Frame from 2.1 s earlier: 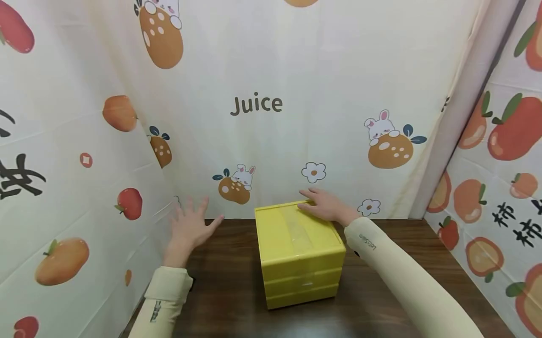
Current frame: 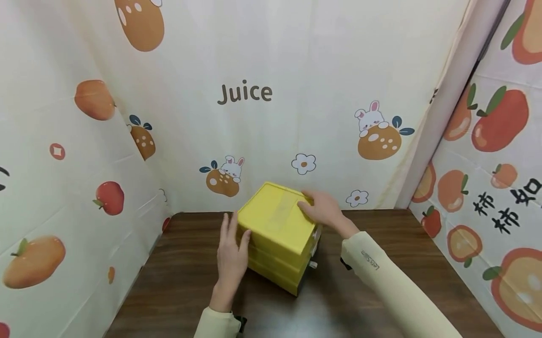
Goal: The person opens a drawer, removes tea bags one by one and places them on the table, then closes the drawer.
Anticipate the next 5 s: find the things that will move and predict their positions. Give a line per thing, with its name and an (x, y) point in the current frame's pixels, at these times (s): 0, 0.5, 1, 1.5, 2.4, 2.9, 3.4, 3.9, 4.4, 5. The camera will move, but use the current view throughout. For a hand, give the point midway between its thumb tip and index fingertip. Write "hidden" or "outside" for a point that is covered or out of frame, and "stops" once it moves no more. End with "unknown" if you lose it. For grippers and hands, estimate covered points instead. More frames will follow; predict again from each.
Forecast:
yellow drawer cabinet: (279, 234) (281, 232) (280, 235) (277, 231) (278, 218) (278, 215) stops
yellow drawer with white handle: (313, 241) (297, 246) (284, 255) (277, 251) (280, 232) (280, 230) (283, 230) (283, 232) (284, 244) (283, 250)
yellow drawer with white handle: (309, 258) (296, 263) (284, 271) (278, 266) (281, 247) (282, 244) (271, 247) (271, 247) hidden hidden
left hand: (242, 222) (242, 219) (250, 212) (251, 205) (251, 195) stops
right hand: (300, 197) (299, 203) (297, 217) (296, 216) (295, 200) (299, 201) (285, 245) (284, 243) (289, 266) (283, 285)

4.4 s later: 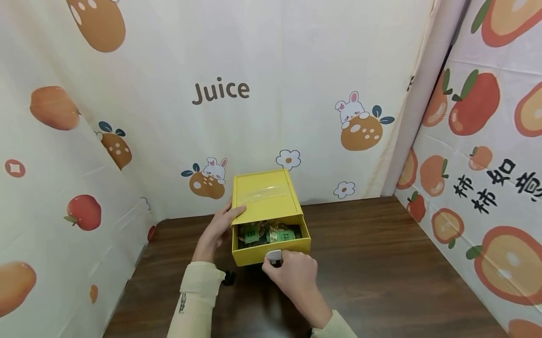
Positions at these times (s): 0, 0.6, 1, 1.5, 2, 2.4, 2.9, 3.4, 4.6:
green and black tea bag: (252, 234) (252, 234) (252, 234) (244, 244) (245, 239) (254, 243) (260, 232) (261, 216) (310, 199)
right hand: (276, 267) (272, 287) (249, 252) (242, 250) (246, 247) (246, 240) (259, 235) (261, 213) (317, 202)

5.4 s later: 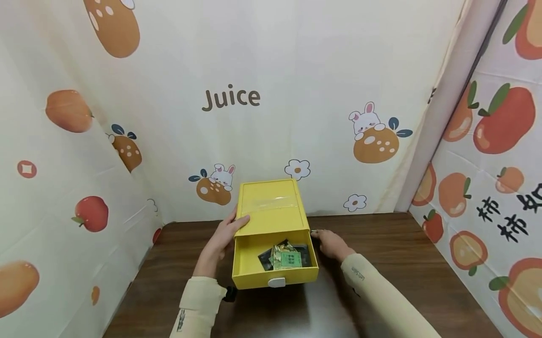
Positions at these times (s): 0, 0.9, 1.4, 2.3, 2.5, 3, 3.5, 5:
green and black tea bag: (290, 257) (290, 257) (290, 257) (290, 257) (286, 258) (287, 259) (276, 257) (340, 222)
right hand: (318, 240) (320, 233) (325, 213) (281, 264) (279, 267) (290, 261) (279, 257) (340, 225)

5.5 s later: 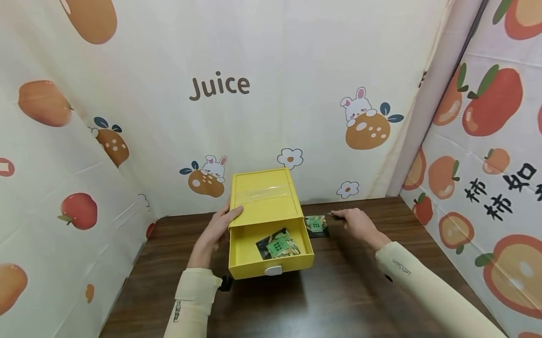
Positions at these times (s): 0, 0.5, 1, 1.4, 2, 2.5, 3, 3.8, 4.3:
green and black tea bag: (277, 246) (277, 246) (277, 246) (277, 246) (277, 246) (277, 246) (277, 246) (277, 246) (265, 251)
right hand: (340, 217) (340, 223) (340, 228) (336, 230) (335, 231) (337, 228) (327, 212) (282, 231) (273, 247)

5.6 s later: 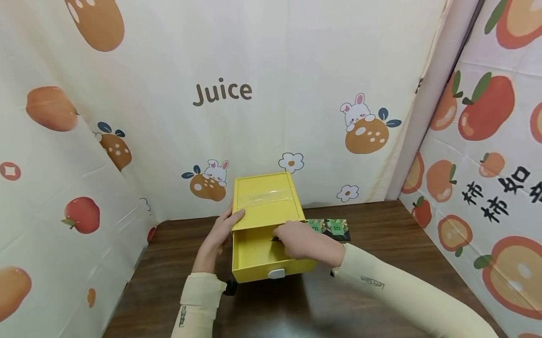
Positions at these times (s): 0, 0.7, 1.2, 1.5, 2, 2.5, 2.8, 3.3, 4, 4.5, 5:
green and black tea bag: (278, 239) (317, 231) (356, 230) (357, 225) (355, 229) (356, 226) (357, 229) stops
right hand: (282, 247) (319, 233) (358, 232) (360, 228) (360, 228) (362, 229) (359, 234) (360, 230) (350, 225) (315, 259) (282, 287)

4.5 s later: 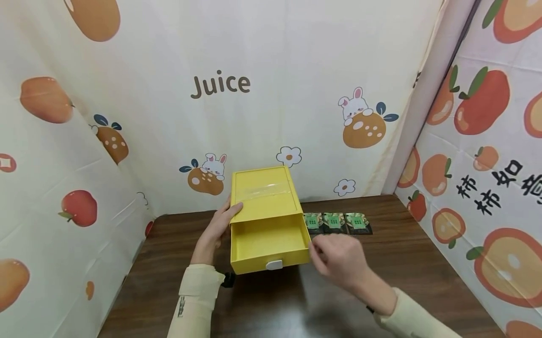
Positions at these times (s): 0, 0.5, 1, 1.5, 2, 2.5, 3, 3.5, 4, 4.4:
yellow drawer with white handle: (271, 249) (271, 249) (269, 245) (267, 236) (267, 229) stops
yellow drawer with white handle: hidden hidden hidden (253, 247) (253, 247) (253, 247) (263, 244) (268, 246) (269, 253) (270, 260)
right hand: (313, 251) (280, 279) (273, 272) (269, 249) (269, 241) (268, 246) (270, 254) (272, 261) (274, 273) (275, 281)

